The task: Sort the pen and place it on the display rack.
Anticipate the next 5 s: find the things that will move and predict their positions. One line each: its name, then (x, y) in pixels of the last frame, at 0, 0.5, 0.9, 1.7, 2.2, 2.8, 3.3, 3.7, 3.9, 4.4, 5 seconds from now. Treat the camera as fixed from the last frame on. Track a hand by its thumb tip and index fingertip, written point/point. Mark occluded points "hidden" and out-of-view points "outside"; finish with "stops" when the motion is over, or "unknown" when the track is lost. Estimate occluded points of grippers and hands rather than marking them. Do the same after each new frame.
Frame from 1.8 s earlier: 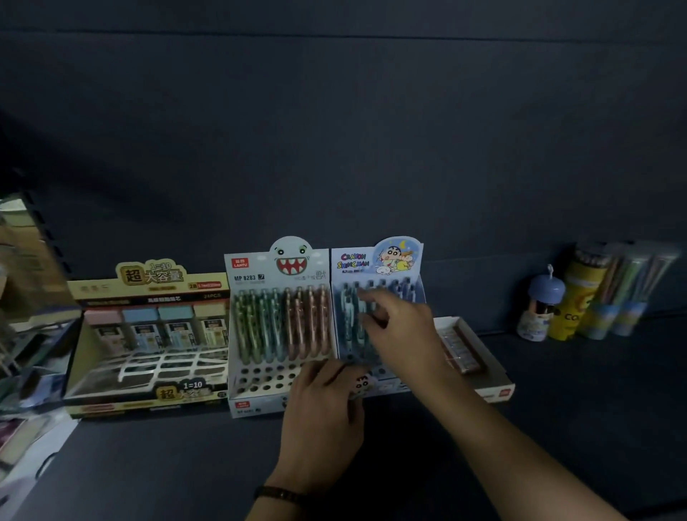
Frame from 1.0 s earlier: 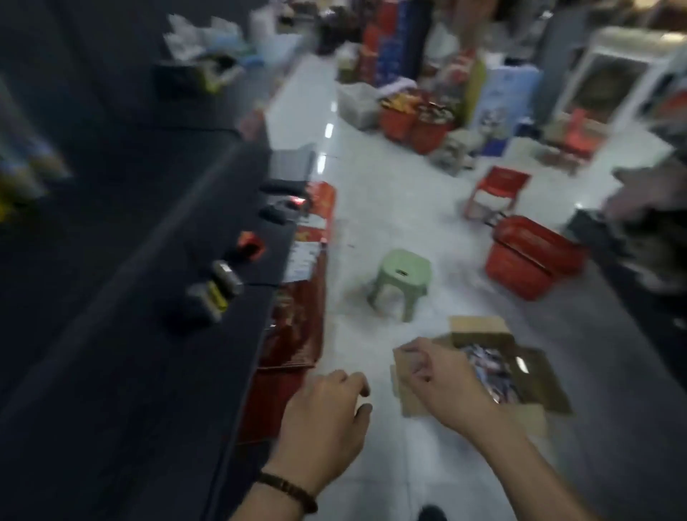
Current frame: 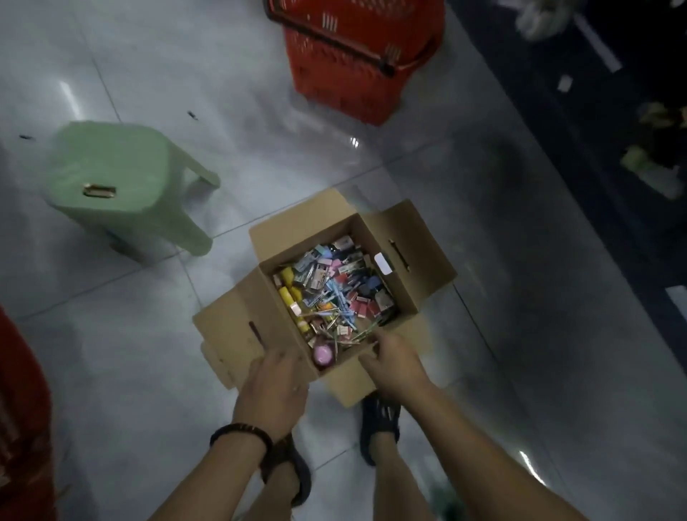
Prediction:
left hand: (304, 383)/(302, 367) (322, 345)/(302, 313) (323, 340)/(304, 315) (152, 270)/(180, 272) unknown
right hand: (364, 356)/(367, 346) (325, 324)/(344, 300) (339, 315)/(336, 308) (183, 325)/(165, 281) unknown

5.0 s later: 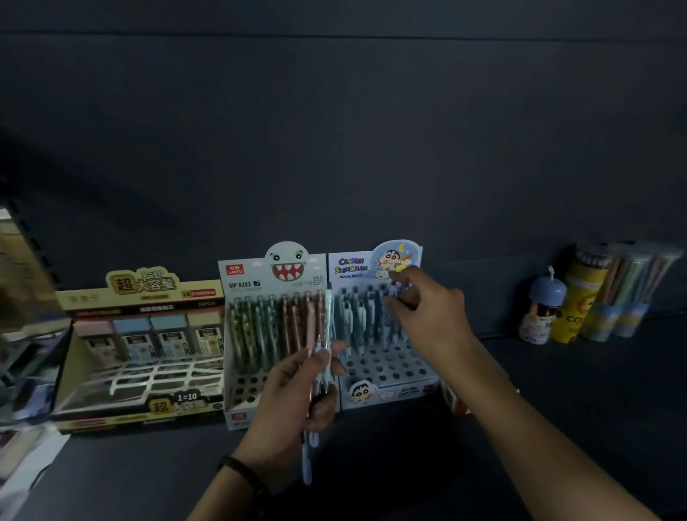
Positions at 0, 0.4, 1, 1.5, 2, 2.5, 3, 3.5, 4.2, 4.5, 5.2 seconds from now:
mint green pen: (328, 328) (346, 320) (384, 307) (376, 319) stops
light blue pen: (316, 403) (321, 390) (320, 391) (334, 373) (339, 388) (351, 358) (354, 365) (367, 365) (414, 310) (403, 314) (403, 314)
pink pen: (311, 335) (315, 342) (306, 344) (311, 345) (317, 333) (321, 334) (308, 329) (318, 334) (326, 333) (343, 324) (358, 310)
light blue pen: (307, 446) (313, 450) (319, 458) (344, 440) (330, 456) (330, 460) (314, 461) (321, 473) (322, 470) (319, 465) (309, 477)
left hand: (325, 354)/(346, 347) (339, 362)/(350, 356) (325, 354)/(343, 345) (344, 381)/(350, 345) (336, 364)/(350, 337) (337, 360)/(354, 336) (330, 351)/(334, 370) (341, 361)/(345, 380) (335, 364)/(342, 376) (341, 360)/(360, 358) (344, 357)/(351, 376)
right hand: (388, 297)/(391, 279) (385, 293)/(385, 280) (398, 274)/(398, 255) (376, 296)/(374, 280) (380, 300)/(376, 293) (361, 313)/(355, 328) (358, 359)/(348, 364) (386, 362)/(381, 349) (415, 298)/(420, 283) (405, 307)/(406, 292) (358, 330)/(357, 327)

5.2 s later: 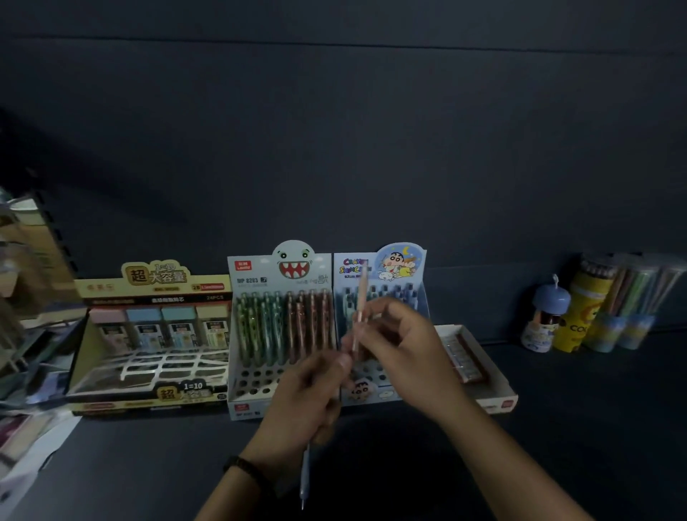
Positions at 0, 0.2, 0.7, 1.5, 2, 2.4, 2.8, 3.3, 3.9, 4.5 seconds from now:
pink pen: (360, 309) (332, 350) (311, 315) (312, 328) (299, 331) (325, 329) stops
light blue pen: (305, 467) (288, 443) (253, 448) (257, 364) (265, 372) (268, 375) (269, 377) (297, 360) (418, 328) (415, 314)
left hand: (344, 355)/(350, 374) (285, 331)/(310, 346) (268, 349)/(271, 346) (224, 347)/(224, 328) (237, 353)/(237, 335) (239, 354)/(238, 335) (243, 355)/(243, 337) (245, 351)/(253, 339) (390, 369)/(389, 344) (411, 415)/(407, 378)
right hand: (359, 328)/(357, 325) (345, 349)/(338, 343) (336, 294)/(344, 282) (316, 308)/(311, 299) (295, 302)/(303, 308) (333, 290)/(333, 281) (323, 298)/(321, 288) (347, 314)/(344, 321) (443, 305)/(447, 290) (417, 310)/(413, 294)

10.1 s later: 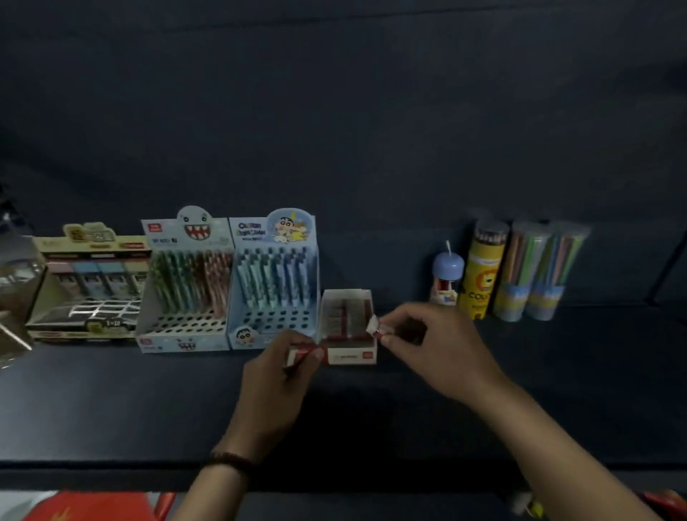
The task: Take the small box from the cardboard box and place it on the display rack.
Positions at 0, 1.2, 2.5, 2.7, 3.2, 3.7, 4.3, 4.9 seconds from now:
small red and white box: (377, 328) (339, 331) hidden hidden hidden hidden hidden hidden
small red and white box: (304, 352) (294, 317) (350, 337) (355, 341) (345, 336) hidden hidden hidden
small red and white box: (297, 359) (290, 338) (305, 341) (303, 338) (320, 322) (336, 329) (329, 345) hidden
left hand: (318, 351)/(313, 355) (286, 311)/(295, 335) (304, 345)/(308, 334) (299, 343)/(306, 331) (305, 328)/(308, 312) (325, 357)/(321, 337) (321, 358)/(317, 345) (346, 378)/(347, 367)
right hand: (384, 338)/(379, 328) (334, 312)/(331, 305) (357, 336)/(360, 333) (364, 339)/(363, 338) (343, 303)/(338, 305) (347, 333)/(346, 326) (339, 337)/(339, 349) (426, 390)/(408, 379)

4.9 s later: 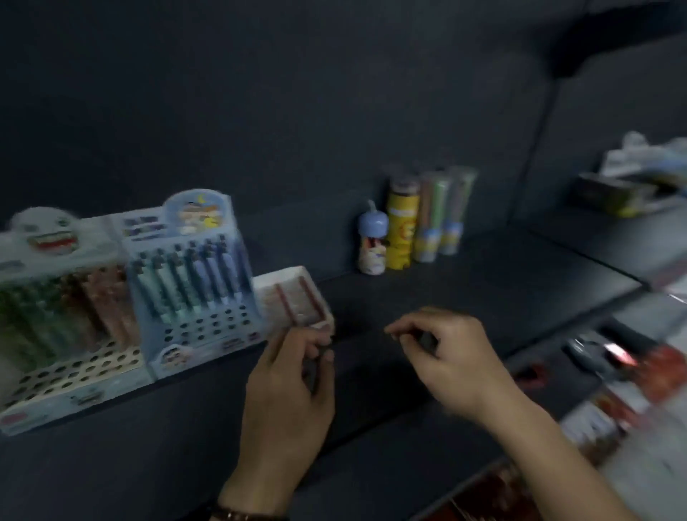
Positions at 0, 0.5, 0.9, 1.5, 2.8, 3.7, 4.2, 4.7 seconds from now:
left hand: (329, 357)/(329, 345) outside unknown
right hand: (403, 341)/(386, 336) outside unknown

